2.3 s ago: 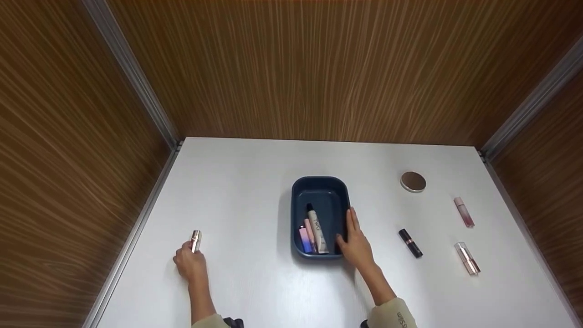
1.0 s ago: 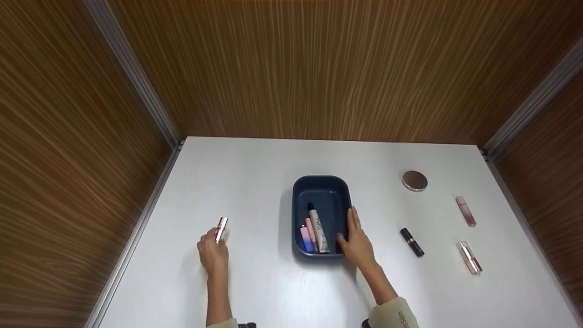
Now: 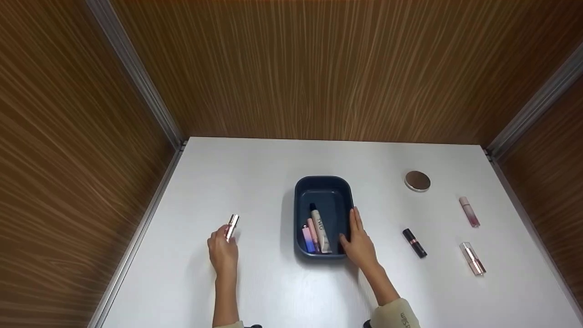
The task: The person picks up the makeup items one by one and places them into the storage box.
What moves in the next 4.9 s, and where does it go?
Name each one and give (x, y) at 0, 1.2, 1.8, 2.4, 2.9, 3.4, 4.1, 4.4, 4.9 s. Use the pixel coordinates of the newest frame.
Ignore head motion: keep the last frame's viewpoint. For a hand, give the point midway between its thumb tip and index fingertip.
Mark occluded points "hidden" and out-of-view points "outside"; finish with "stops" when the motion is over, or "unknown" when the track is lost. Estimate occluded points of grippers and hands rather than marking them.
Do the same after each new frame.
slim rose-gold lipstick: (231, 227) (241, 228) (245, 227) (253, 225) (260, 224) (270, 225) (290, 220) (297, 221) (306, 220)
left hand: (235, 230) (244, 231) (249, 230) (257, 229) (264, 228) (275, 228) (293, 223) (301, 223) (309, 222)

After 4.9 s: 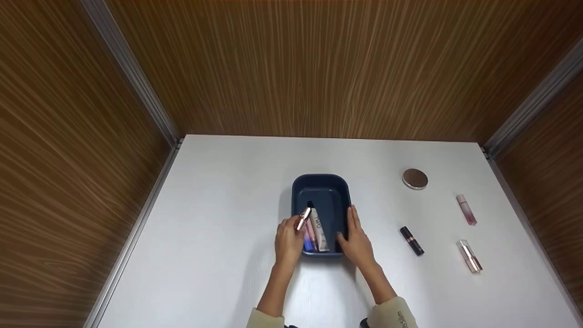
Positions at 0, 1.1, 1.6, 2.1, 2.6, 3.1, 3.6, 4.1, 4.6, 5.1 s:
slim rose-gold lipstick: (303, 219) (314, 235) stops
left hand: (306, 221) (318, 221) (308, 213) stops
right hand: (349, 218) (349, 218) (349, 218) (349, 218) (349, 217) (349, 218) (355, 215) (386, 212) (406, 217) (413, 232)

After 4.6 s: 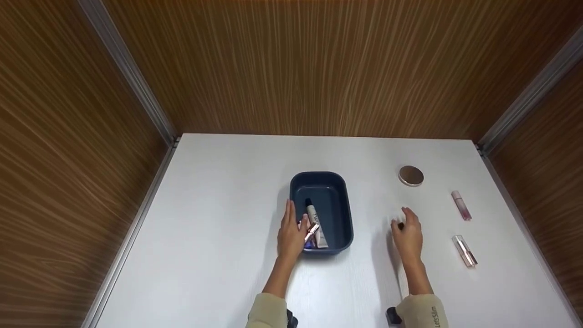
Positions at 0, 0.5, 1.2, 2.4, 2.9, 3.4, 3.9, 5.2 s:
black lipstick with a metallic band: (406, 236) (408, 236) (406, 237) (404, 236) (402, 235) (399, 236) (396, 236) (387, 234)
right hand: (403, 213) (410, 228) (413, 236) (413, 237) (411, 236) (407, 237) (403, 236) (393, 233)

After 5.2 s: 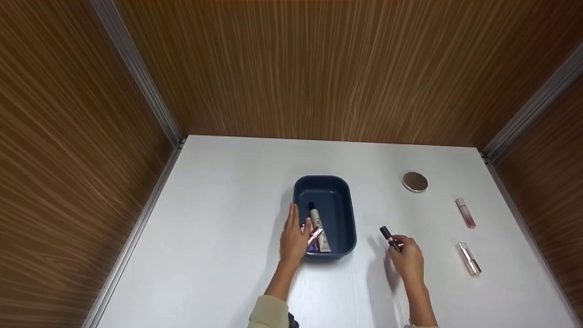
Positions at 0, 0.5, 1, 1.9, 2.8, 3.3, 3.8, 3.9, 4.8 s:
black lipstick with a metallic band: (391, 240) (388, 236) (385, 235) (367, 233) (344, 229) (334, 229) (330, 232) (330, 233) (340, 236)
right hand: (396, 239) (393, 236) (391, 235) (373, 233) (350, 229) (342, 230) (337, 231) (337, 231) (357, 223)

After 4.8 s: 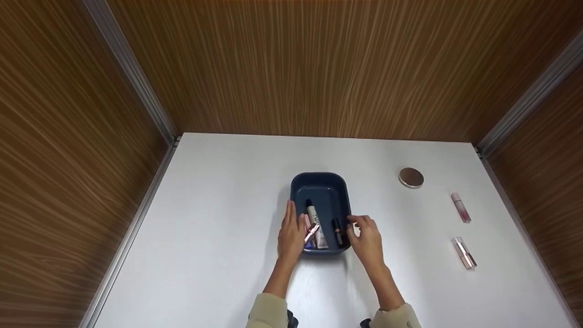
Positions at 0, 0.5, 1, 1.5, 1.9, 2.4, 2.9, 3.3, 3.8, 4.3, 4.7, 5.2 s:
rose-gold lip gloss in a clear case: (464, 253) (464, 253) (464, 253) (464, 253) (464, 253) (464, 253) (464, 252) (461, 251) (459, 251) (453, 248) (450, 245) (443, 245)
right hand: (354, 220) (369, 219) (386, 218) (409, 220) (427, 222) (445, 227) (464, 242) (466, 247) (466, 248) (461, 245) (457, 241) (451, 241)

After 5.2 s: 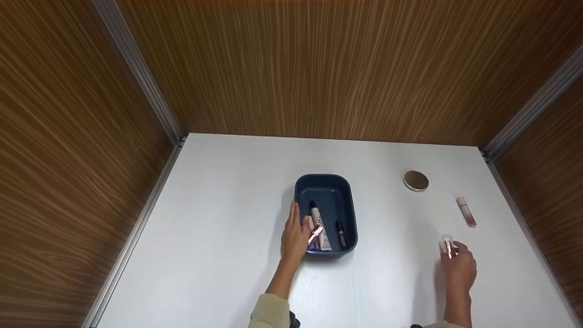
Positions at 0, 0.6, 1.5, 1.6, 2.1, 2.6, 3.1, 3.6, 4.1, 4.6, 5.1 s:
rose-gold lip gloss in a clear case: (448, 249) (439, 248) (419, 241) (417, 240) (409, 240) (404, 240) (397, 236) (381, 224) (359, 220) (348, 220) (340, 224)
right hand: (456, 245) (447, 244) (427, 238) (424, 237) (416, 237) (411, 237) (403, 232) (387, 221) (366, 216) (354, 217) (345, 219)

